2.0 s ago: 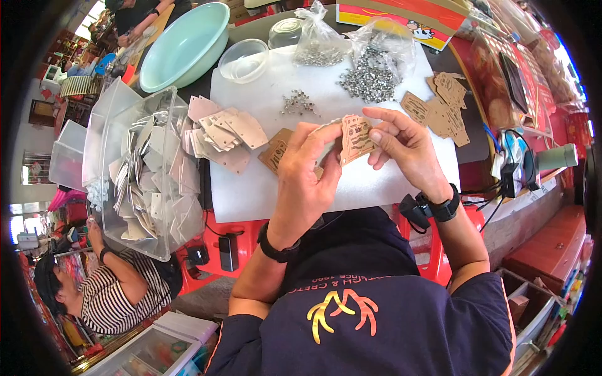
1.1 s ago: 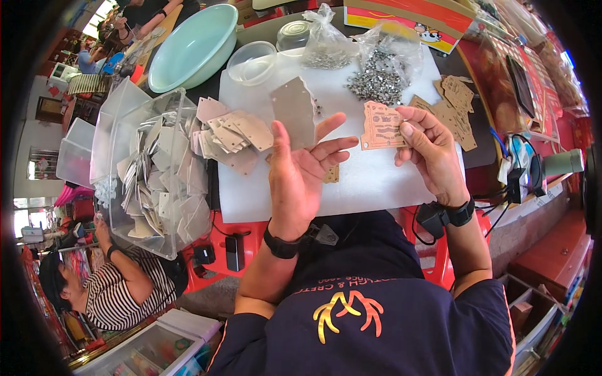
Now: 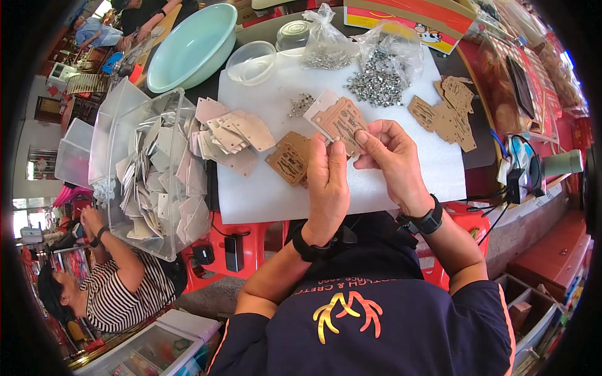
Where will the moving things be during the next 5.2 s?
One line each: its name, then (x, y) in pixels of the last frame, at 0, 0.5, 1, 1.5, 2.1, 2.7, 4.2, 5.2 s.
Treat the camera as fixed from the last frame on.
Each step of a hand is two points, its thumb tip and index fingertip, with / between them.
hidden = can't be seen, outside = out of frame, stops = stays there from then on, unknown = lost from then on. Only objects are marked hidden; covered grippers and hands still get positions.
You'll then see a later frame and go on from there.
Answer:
brown printed leather label: (341, 124) (338, 129) (355, 142) (356, 145) (354, 142) (351, 142) (297, 176) (328, 155)
plain pale backing card: (323, 109) (327, 115) (345, 135) (347, 136) (346, 136) (333, 135) (281, 171) (308, 147)
left hand: (339, 143)/(341, 125) (341, 147)/(343, 132) (321, 128)/(345, 120) (319, 128)/(347, 119) (318, 128)/(344, 118) (335, 135)/(342, 125) (276, 170)/(283, 163) (309, 144)/(316, 143)
right hand: (363, 134)/(364, 129) (357, 135)/(356, 139) (378, 141)/(373, 141) (372, 144)/(372, 151) (370, 145)/(371, 151) (369, 146)/(370, 150) (332, 118)/(334, 118) (356, 127)/(362, 125)

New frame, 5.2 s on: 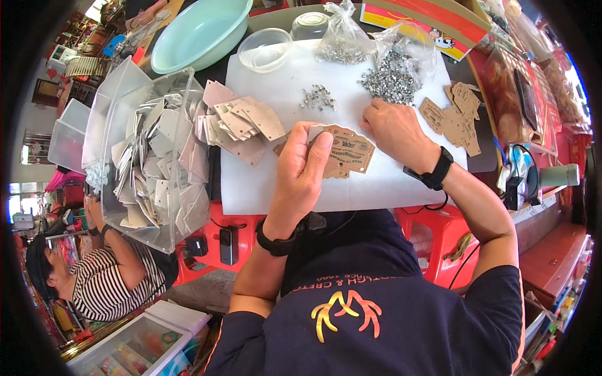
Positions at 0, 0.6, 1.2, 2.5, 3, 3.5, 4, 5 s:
brown printed leather label: (345, 149) (363, 160) (378, 171) (365, 153) (360, 145) (339, 153) (344, 156) (349, 156)
plain pale backing card: (325, 138) (344, 142) (363, 150) (345, 134) (343, 132) (321, 140) (327, 142) (333, 143)
left hand: (327, 136)/(332, 135) (351, 143)/(351, 143) (370, 156)/(363, 152) (360, 136)/(359, 128) (339, 126)/(343, 121) (323, 136)/(326, 131) (326, 138)/(329, 135) (333, 138)/(336, 133)
right hand: (367, 123)/(373, 122) (366, 125)/(368, 124) (378, 145)/(375, 150) (373, 137)/(370, 130) (378, 164)/(378, 172) (408, 126)/(408, 125) (418, 107)/(420, 104) (415, 134)/(416, 131)

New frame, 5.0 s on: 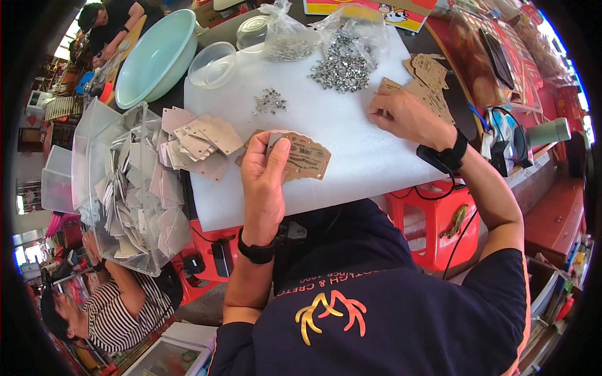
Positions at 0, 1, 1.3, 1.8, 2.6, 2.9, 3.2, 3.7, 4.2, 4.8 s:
brown printed leather label: (303, 156) (338, 145) (337, 143) (336, 146) (335, 147) (338, 151) (341, 155) (339, 151) (310, 139) (244, 158)
plain pale backing card: (284, 146) (315, 133) (315, 131) (314, 134) (315, 137) (316, 140) (318, 142) (313, 135) (284, 132) (226, 155)
small silver rivet: hidden (355, 117) (347, 121) (330, 127) hidden hidden hidden hidden (290, 119) (226, 141)
left hand: (283, 141)/(286, 135) (320, 128)/(320, 123) (322, 127)/(322, 122) (324, 130)/(322, 127) (325, 135)/(321, 128) (327, 138)/(320, 131) (327, 143)/(320, 133) (320, 138)/(316, 130) (278, 131)/(281, 117) (242, 161)/(241, 143)
right hand: (377, 117)/(378, 114) (362, 117)/(356, 122) (354, 122)/(351, 125) (340, 134)/(345, 129) (336, 136)/(338, 124) (340, 137)/(340, 129) (339, 139)/(340, 133) (332, 130)/(328, 128) (336, 149)/(334, 164) (298, 134)/(303, 137)

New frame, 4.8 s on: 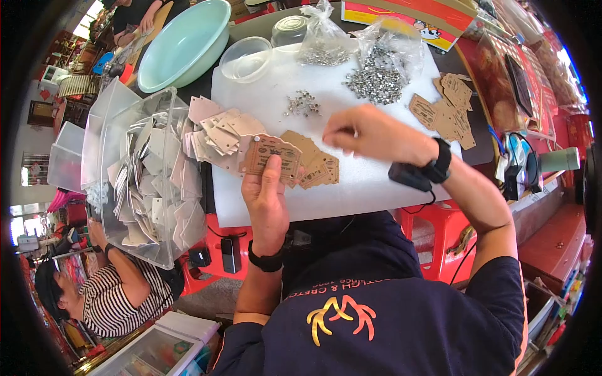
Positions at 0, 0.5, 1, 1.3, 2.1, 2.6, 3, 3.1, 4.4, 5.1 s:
brown printed leather label: (274, 158) (272, 157) (282, 146) (294, 138) (307, 134) (328, 143) (328, 145) (328, 145) (324, 142) (315, 144)
plain pale backing card: (256, 152) (253, 150) (262, 138) (273, 128) (292, 123) (313, 126) (312, 126) (312, 127) (310, 126) (306, 128)
small silver rivet: (257, 138) (257, 138) (273, 125) (285, 116) (302, 111) (332, 120) (331, 120) (331, 121) (330, 120) (319, 125)
left hand: (272, 161)/(272, 142) (272, 159)/(274, 142) (286, 148)/(288, 130) (298, 142)/(298, 122) (314, 137)/(317, 118) (332, 145)/(340, 133) (333, 149)/(341, 134) (332, 149)/(340, 134) (331, 143)/(339, 132) (326, 143)/(326, 128)
right hand: (331, 139)/(333, 143) (320, 115)/(329, 112) (356, 122)/(358, 118) (357, 123)/(361, 119) (357, 123)/(362, 120) (346, 131)/(341, 133) (353, 136)/(347, 139) (353, 136)/(348, 139) (351, 143)/(348, 136) (345, 146)/(346, 143)

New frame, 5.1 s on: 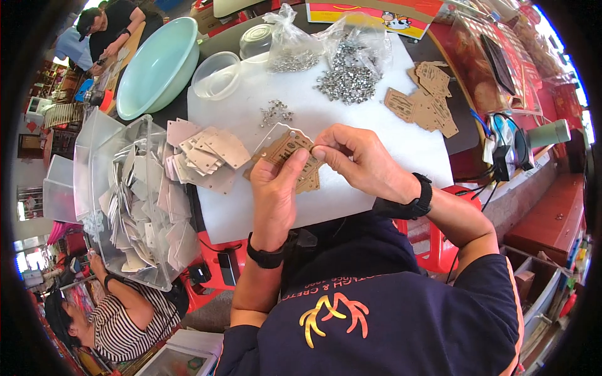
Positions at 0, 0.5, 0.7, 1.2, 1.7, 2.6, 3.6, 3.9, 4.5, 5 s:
brown printed leather label: (291, 154) (298, 159) (296, 158) (291, 156) (303, 149) (316, 153) (309, 159) (312, 165) (359, 157) (465, 113)
plain pale backing card: (279, 139) (283, 145) (278, 143) (273, 142) (285, 134) (302, 139) (297, 152) (300, 158) (343, 143) (454, 109)
small silver rivet: (293, 134) (298, 142) (293, 136) (288, 135) (300, 126) (319, 134) (316, 142) (319, 149) (356, 135) hidden
small silver rivet: hidden hidden hidden hidden (342, 131) (340, 147) hidden hidden hidden hidden
left hand: (300, 152)/(299, 137) (308, 159)/(308, 143) (304, 154)/(305, 140) (298, 151)/(299, 139) (310, 146)/(314, 132) (326, 154)/(331, 142) (324, 162)/(323, 143) (328, 170)/(326, 152) (332, 165)/(322, 140) (349, 182)/(351, 164)
right hand: (320, 153)/(322, 149) (324, 156)/(322, 159) (354, 120)/(353, 121) (387, 102)/(388, 100) (350, 137)/(351, 131) (348, 154)/(353, 149) (340, 160)/(338, 148) (337, 165)/(337, 158) (375, 149)/(371, 153) (479, 114)/(477, 121)

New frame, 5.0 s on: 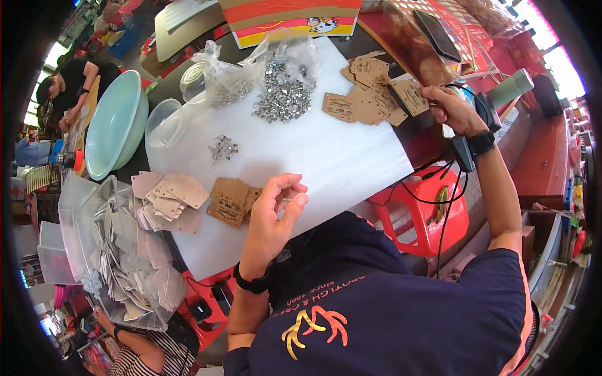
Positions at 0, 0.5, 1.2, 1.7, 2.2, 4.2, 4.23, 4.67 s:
brown printed leather label: (411, 95) (407, 102) (407, 102) (415, 97) (332, 161) (213, 225) (212, 224) (210, 197)
plain pale backing card: (399, 95) hidden hidden hidden (312, 143) (197, 227) (195, 225) (190, 199)
small silver rivet: hidden hidden hidden hidden (328, 132) (198, 214) (197, 213) (190, 185)
small silver rivet: hidden hidden hidden hidden hidden (216, 212) (215, 210) (212, 182)
left hand: (301, 198)/(299, 180) (301, 198)/(299, 179) (298, 199)/(297, 182) (302, 203)/(301, 187) (322, 187)/(330, 173) (226, 227)/(223, 214) (225, 225)/(223, 212) (225, 200)/(224, 187)
right hand: (426, 92)/(426, 99) (418, 103)/(422, 107) (419, 98)/(422, 104) (418, 92)/(422, 95) (339, 146)/(336, 140) (245, 153)/(251, 153) (244, 154)/(250, 155) (243, 170)/(248, 179)

